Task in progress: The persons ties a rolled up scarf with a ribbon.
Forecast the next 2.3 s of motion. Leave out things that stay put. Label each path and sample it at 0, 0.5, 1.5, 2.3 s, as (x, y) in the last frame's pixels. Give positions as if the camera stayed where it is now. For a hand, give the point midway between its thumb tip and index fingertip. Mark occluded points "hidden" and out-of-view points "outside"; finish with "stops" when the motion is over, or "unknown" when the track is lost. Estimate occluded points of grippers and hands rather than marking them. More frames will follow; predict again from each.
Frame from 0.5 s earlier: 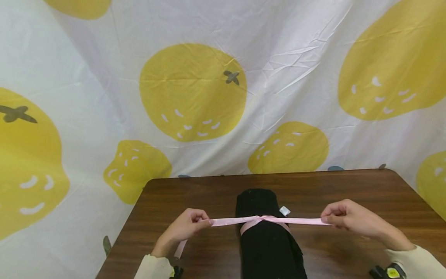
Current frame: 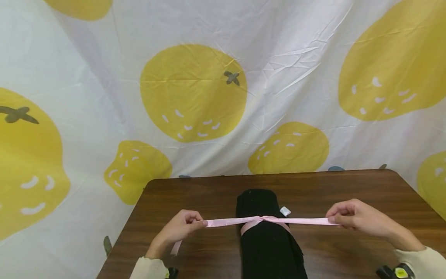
left hand: (208, 221) (203, 220) (194, 223) (192, 225)
right hand: (325, 215) (332, 213) (340, 221) (340, 224)

